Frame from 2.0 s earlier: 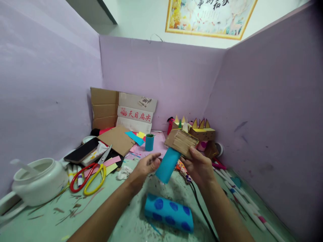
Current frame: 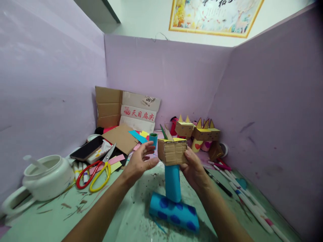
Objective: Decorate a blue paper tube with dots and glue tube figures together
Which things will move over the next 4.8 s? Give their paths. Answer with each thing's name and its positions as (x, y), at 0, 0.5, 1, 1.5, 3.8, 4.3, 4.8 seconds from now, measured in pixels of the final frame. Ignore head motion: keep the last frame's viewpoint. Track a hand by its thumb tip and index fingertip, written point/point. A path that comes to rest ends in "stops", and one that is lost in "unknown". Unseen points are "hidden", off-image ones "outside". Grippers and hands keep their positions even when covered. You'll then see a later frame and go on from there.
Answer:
cardboard cat figure with blue tube body: (173, 161) (179, 158) (224, 151) (190, 142) (160, 123) stops
blue paper tube with dots: (174, 213) (174, 213) (179, 210) (163, 195) hidden hidden (158, 185)
left hand: (159, 157)/(154, 143) (166, 161)/(159, 143) (188, 218)/(192, 197) (157, 206)/(171, 188) unknown
right hand: (183, 151)/(180, 143) (190, 152)/(188, 140) (237, 149)/(231, 142) (196, 143)/(196, 133) (154, 123)/(166, 122) (156, 125)/(169, 123) (176, 135)/(180, 130)

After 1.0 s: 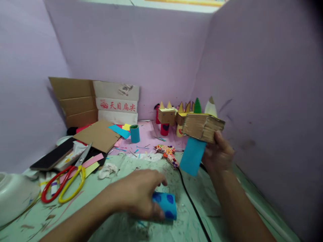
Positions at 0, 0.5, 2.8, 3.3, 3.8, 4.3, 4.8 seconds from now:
cardboard cat figure with blue tube body: (200, 136) (166, 131) (141, 114) stops
blue paper tube with dots: (155, 205) (143, 190) hidden hidden (138, 178) (119, 170) (127, 174)
floral patterned hot glue gun: (167, 154) (167, 154) (167, 154) (167, 154) (167, 154) (166, 153) (168, 146)
left hand: (163, 213)/(169, 188) (135, 204)/(151, 182) unknown
right hand: (212, 132)/(207, 125) (171, 132)/(172, 120) (135, 115)/(148, 112) (137, 117)/(151, 112) (154, 125)/(159, 119) (165, 159)/(171, 160) (168, 155)/(168, 156)

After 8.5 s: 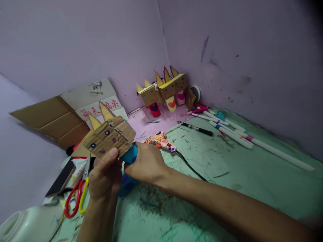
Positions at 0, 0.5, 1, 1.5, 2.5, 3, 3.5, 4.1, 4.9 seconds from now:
cardboard cat figure with blue tube body: (114, 141) (110, 140) (107, 150) (105, 142) (122, 104) (130, 105) (133, 106) (128, 108) (128, 108)
blue paper tube with dots: (129, 184) (129, 184) (129, 184) (129, 184) (129, 184) (129, 184) (129, 184) (129, 184) (128, 166)
floral patterned hot glue gun: (160, 142) (160, 142) (160, 142) (160, 142) (160, 142) (160, 142) (160, 142) (160, 142) (159, 132)
left hand: (117, 146)/(114, 135) (114, 145)/(110, 131) (119, 160)/(118, 137) (104, 141)/(101, 132) (104, 151)/(100, 148) (109, 154)/(110, 150) (112, 154)/(114, 150) (114, 154)/(119, 150) (129, 176)/(130, 160)
right hand: (127, 165)/(129, 155) (123, 166)/(124, 148) (124, 172)/(127, 162) (125, 169)/(125, 148) (126, 122)/(130, 114) (132, 115)/(135, 113) (133, 116)/(136, 114) (136, 120)/(138, 118) (159, 144)/(159, 140)

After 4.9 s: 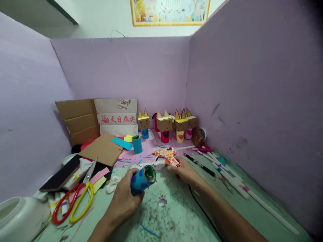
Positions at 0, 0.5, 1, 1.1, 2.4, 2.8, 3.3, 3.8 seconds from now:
blue paper tube with dots: (141, 180) (140, 186) (154, 190) (154, 191) (134, 177) stops
floral patterned hot glue gun: (168, 157) (176, 154) (173, 157) (173, 157) (171, 172) stops
left hand: (138, 191)/(141, 175) (147, 185)/(145, 177) (163, 198)/(158, 173) (164, 198)/(158, 174) (139, 179)/(137, 168) stops
right hand: (168, 168)/(168, 165) (167, 170)/(168, 165) (159, 176)/(162, 169) (158, 177)/(161, 169) (166, 187)/(164, 187) (166, 186)/(165, 187) (165, 186)/(169, 187) (166, 188)/(171, 189)

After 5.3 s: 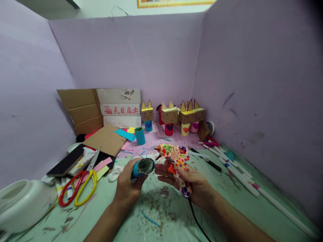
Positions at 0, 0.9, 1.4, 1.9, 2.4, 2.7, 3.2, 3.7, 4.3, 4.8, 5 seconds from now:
blue paper tube with dots: (141, 169) (141, 170) (141, 169) (133, 164) (136, 165) (135, 164) (135, 165) (136, 165) (137, 166) stops
floral patterned hot glue gun: (175, 159) (173, 160) (174, 159) (176, 157) (171, 165) (170, 167) (171, 167) (169, 170) (168, 175) stops
left hand: (144, 172)/(142, 161) (146, 172)/(145, 162) (145, 172)/(143, 162) (139, 166)/(134, 155) (143, 170)/(139, 158) (140, 169)/(137, 156) (139, 168)/(138, 157) (140, 167)/(138, 157) (141, 168)/(139, 159) stops
right hand: (177, 169)/(163, 165) (174, 169)/(164, 166) (175, 168)/(163, 163) (174, 170)/(163, 163) (167, 181)/(162, 178) (168, 182)/(163, 181) (168, 181)/(167, 183) (166, 183)/(170, 188) (165, 187)/(167, 192) (165, 188)/(165, 191) (165, 188)/(161, 187)

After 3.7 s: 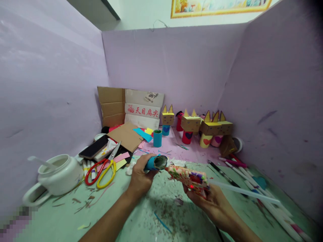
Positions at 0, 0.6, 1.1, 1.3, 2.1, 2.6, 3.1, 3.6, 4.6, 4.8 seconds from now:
right hand: (185, 190)/(186, 196) (184, 194)/(183, 200) (184, 194)/(181, 198) (184, 194)/(178, 193) (186, 193)/(186, 196) (190, 188)/(184, 188) (190, 187)/(191, 191) (188, 188)/(197, 196) (187, 190)/(194, 198) (187, 191)/(194, 197)

